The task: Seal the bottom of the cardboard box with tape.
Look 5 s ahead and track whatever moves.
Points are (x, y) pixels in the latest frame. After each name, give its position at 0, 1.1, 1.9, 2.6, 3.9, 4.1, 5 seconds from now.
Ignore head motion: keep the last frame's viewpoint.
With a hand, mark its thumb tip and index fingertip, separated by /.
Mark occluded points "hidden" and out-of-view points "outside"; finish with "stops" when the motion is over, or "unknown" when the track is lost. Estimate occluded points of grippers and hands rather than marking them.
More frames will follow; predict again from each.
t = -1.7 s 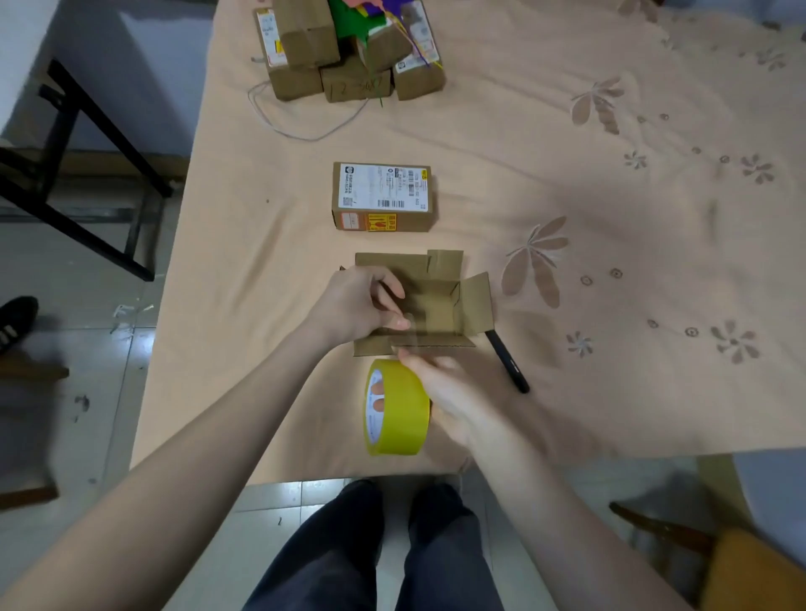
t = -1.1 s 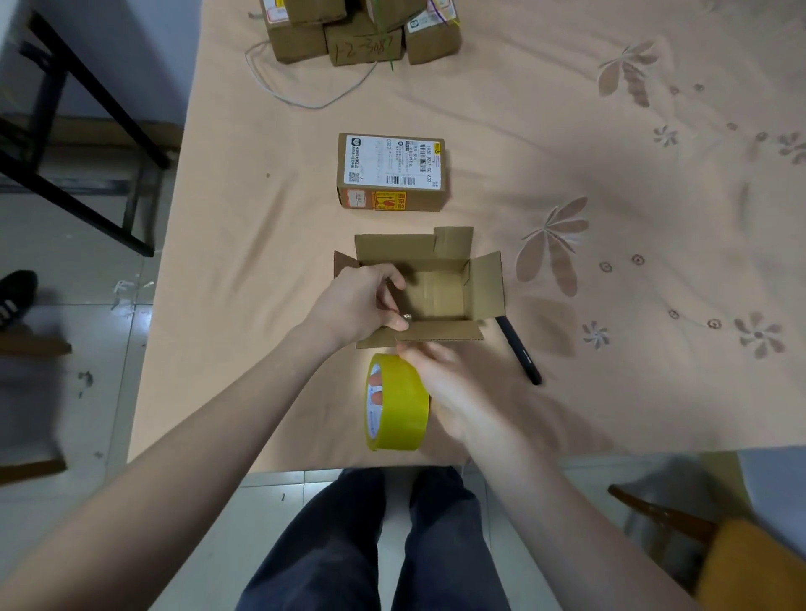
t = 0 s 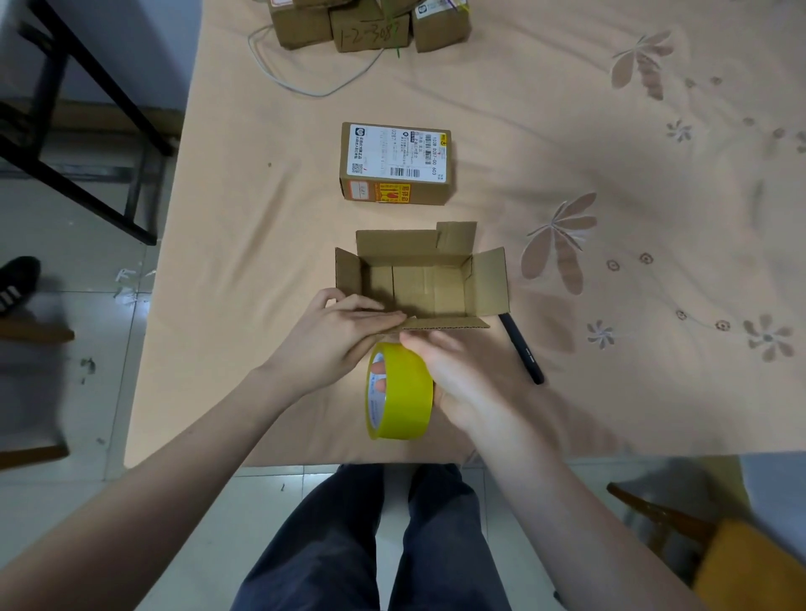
small cardboard box with loose flaps: (418, 282) (421, 277) (417, 272) (433, 270) (445, 255) (447, 260) (459, 264)
yellow tape roll: (399, 391) (415, 377) (425, 364) (438, 358) (459, 343) stops
black utility knife: (520, 346) (520, 346) (520, 346) (520, 346) (520, 346) (534, 341) (615, 325)
left hand: (385, 331)/(400, 317) (389, 325)/(417, 328) (407, 312)/(412, 318) (420, 283)/(422, 292) (442, 284)/(427, 279) (437, 292)/(427, 279) (453, 305)/(453, 279)
right hand: (398, 336)/(419, 339) (405, 315)/(402, 331) (412, 333)/(421, 333) (424, 325)/(421, 344) (477, 305)/(483, 334) (505, 336)/(517, 326) (550, 291)/(553, 303)

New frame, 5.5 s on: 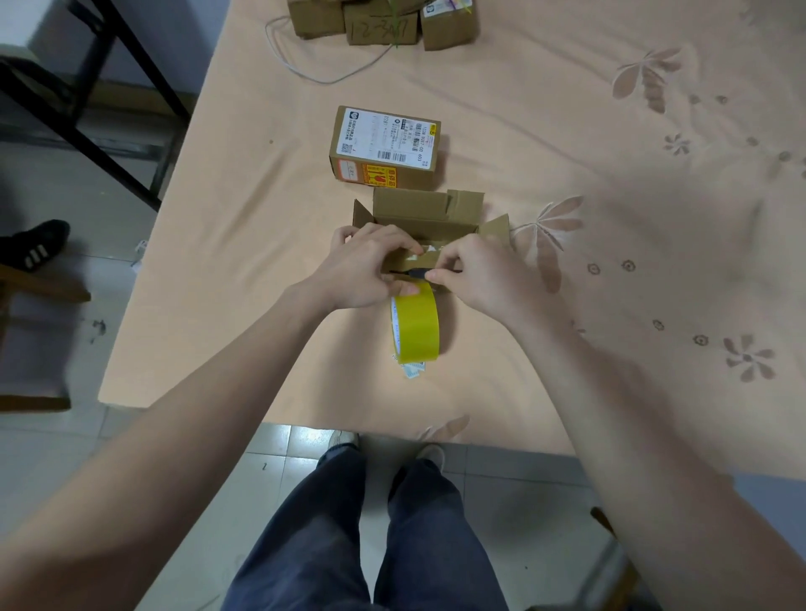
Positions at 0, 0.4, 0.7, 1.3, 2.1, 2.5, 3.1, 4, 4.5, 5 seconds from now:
small cardboard box with loose flaps: (427, 236) (429, 234) (433, 235) (439, 239) (435, 239) (430, 245) (430, 246) (428, 273) (430, 252) (429, 263)
yellow tape roll: (414, 321) (414, 323) (413, 324) (414, 326) (412, 324) (434, 333) (455, 331) (516, 309) (560, 303) (528, 315)
black utility knife: (435, 273) (425, 271) (441, 275) (480, 285) (466, 284) (479, 291) (508, 292) (666, 274) (743, 273) (679, 285)
left hand: (418, 285)/(423, 249) (418, 285)/(423, 250) (420, 284)/(428, 252) (423, 289)/(435, 255) (417, 277)/(429, 253) (402, 266)/(412, 262) (414, 279)/(406, 264) (420, 265)/(435, 252) (463, 329)/(483, 307) (442, 315)/(411, 292)
right hand: (425, 272)/(438, 282) (422, 266)/(433, 274) (435, 266)/(445, 262) (461, 278)/(475, 283) (418, 273)/(432, 282) (437, 299)/(452, 292) (461, 294)/(485, 299) (527, 264)/(565, 271) (581, 257)/(619, 268) (537, 273)/(576, 283)

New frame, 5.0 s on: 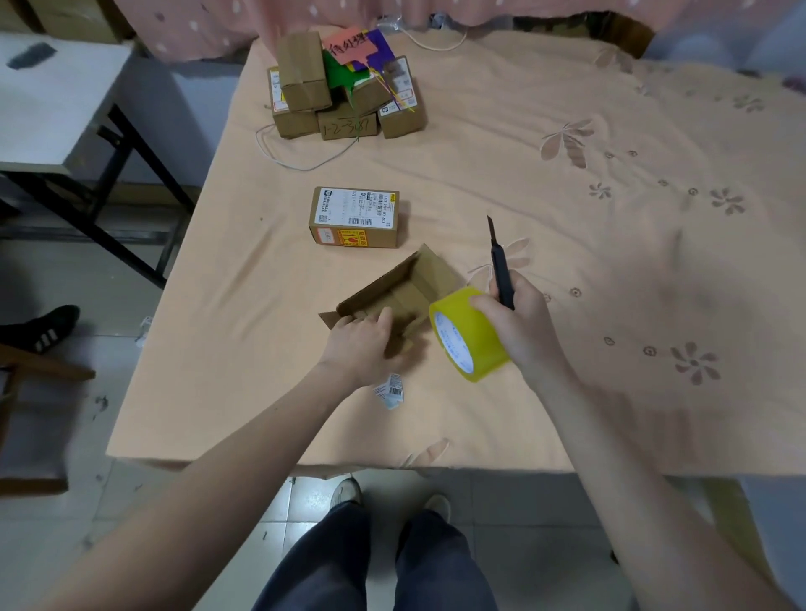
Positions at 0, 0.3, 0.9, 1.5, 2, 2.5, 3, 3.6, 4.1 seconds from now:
small cardboard box with loose flaps: (394, 302) (395, 295) (395, 294) (395, 294) (395, 294) (392, 293) (388, 294) (390, 291) (384, 289)
yellow tape roll: (470, 333) (459, 332) (442, 335) (447, 357) (435, 363) stops
black utility knife: (502, 278) (494, 282) (469, 283) (465, 302) (462, 308) (441, 301) stops
left hand: (409, 346)/(381, 329) (392, 309)/(411, 301) (418, 285)/(417, 293) (405, 286)/(406, 296) (372, 293)/(372, 302) (371, 296)/(377, 304) (380, 305)/(380, 310) (373, 313)/(381, 315) (347, 302)/(360, 298)
right hand: (474, 298)/(500, 302) (458, 300)/(485, 304) (424, 301)/(458, 306) (429, 318)/(459, 330) (418, 314)/(457, 327) (413, 314)/(443, 318) (409, 317)/(439, 319) (405, 318)/(434, 318) (409, 321)/(444, 321)

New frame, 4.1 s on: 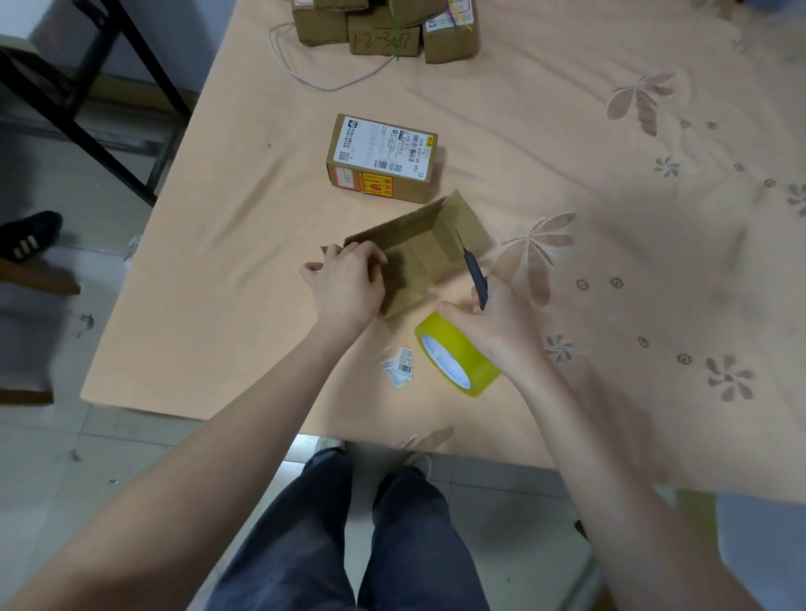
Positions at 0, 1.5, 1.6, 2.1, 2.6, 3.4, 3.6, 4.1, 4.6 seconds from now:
yellow tape roll: (457, 353) (460, 294) (464, 294) (469, 351) (451, 354) (441, 345) (442, 338) (440, 330) (429, 326)
black utility knife: (477, 281) (531, 231) (533, 230) (485, 276) (462, 285) (455, 282) (458, 274) (458, 267) (453, 269)
left hand: (365, 264)/(380, 261) (425, 248)/(424, 295) (430, 262)/(427, 290) (411, 253)/(410, 261) (395, 260)/(399, 268) (384, 275)/(389, 279) (377, 257)/(397, 248) (402, 287)/(413, 252) (392, 284)/(416, 278)
right hand: (436, 299)/(478, 306) (463, 245)/(515, 260) (465, 247)/(518, 260) (447, 286)/(486, 304) (427, 297)/(461, 310) (421, 298)/(457, 309) (423, 289)/(456, 299) (420, 282)/(457, 293) (415, 278)/(445, 288)

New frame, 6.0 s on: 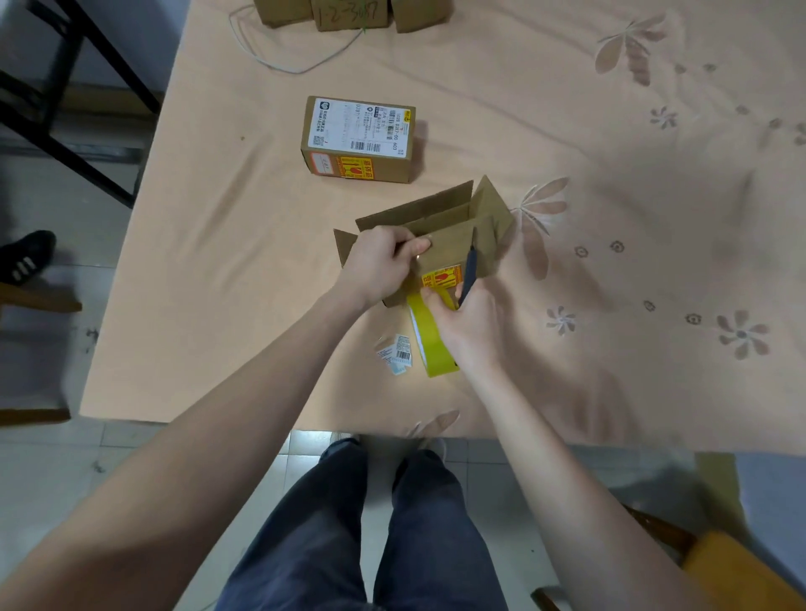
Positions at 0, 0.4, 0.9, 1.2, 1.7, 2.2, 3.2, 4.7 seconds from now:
small cardboard box with loose flaps: (424, 246) (428, 240) (441, 224) (445, 223) (439, 230) (439, 230) (439, 230) (425, 227)
yellow tape roll: (435, 331) (427, 324) (432, 312) (431, 310) (427, 315) (391, 313) (391, 305) (464, 307)
black utility knife: (469, 282) (470, 288) (474, 280) (473, 278) (469, 296) (461, 280) (440, 267) (505, 280)
left hand: (424, 237)/(417, 259) (427, 245)/(419, 249) (440, 232)/(428, 216) (407, 221)/(394, 239) (425, 266)/(425, 252) (406, 264)/(410, 247) (406, 264)/(412, 241) (423, 249)/(416, 223)
right hand: (426, 281)/(449, 295) (428, 283)/(453, 295) (430, 281)/(461, 281) (428, 277)/(458, 276) (432, 285)/(451, 289) (468, 276)/(473, 295) (443, 259)/(459, 279) (458, 295)/(488, 282)

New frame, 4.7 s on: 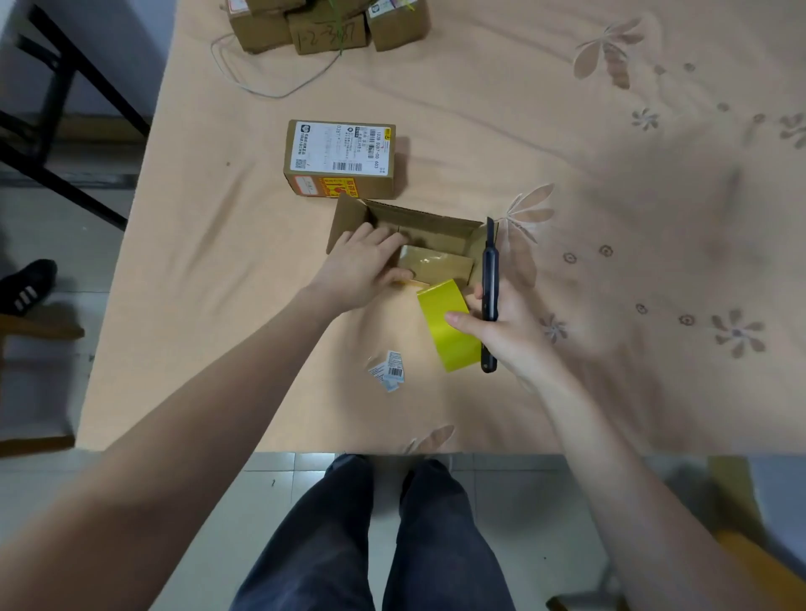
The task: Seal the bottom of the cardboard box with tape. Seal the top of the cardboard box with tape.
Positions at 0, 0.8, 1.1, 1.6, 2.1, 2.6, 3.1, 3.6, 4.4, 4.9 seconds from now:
small cardboard box with loose flaps: (409, 246) (413, 252) (413, 271) (413, 265) (416, 267) (411, 262) (413, 266) (410, 283) (428, 286) (439, 312)
yellow tape roll: (450, 325) (527, 319) (538, 293) (533, 300) (532, 299) (532, 299) (532, 299) (532, 299) (528, 296) (553, 258)
black utility knife: (490, 296) (589, 287) (590, 259) (530, 282) (465, 263) (468, 224) (483, 233) (451, 257) (561, 288) (658, 287)
left hand: (409, 267)/(401, 241) (418, 276)/(399, 263) (414, 248)/(402, 283) (406, 293)/(415, 225) (399, 293)/(379, 213) (403, 316)/(371, 237) (386, 276)/(358, 221) (389, 276)/(385, 270) (409, 283)/(390, 245) (543, 295)/(505, 165)
right hand: (444, 313)/(473, 299) (547, 293)/(568, 288) (552, 260)/(571, 262) (522, 307)/(530, 289) (452, 283)/(457, 272) (446, 255)/(462, 238) (446, 259)/(466, 239) (456, 288)/(459, 264) (532, 317)/(552, 290) (558, 306)/(610, 276)

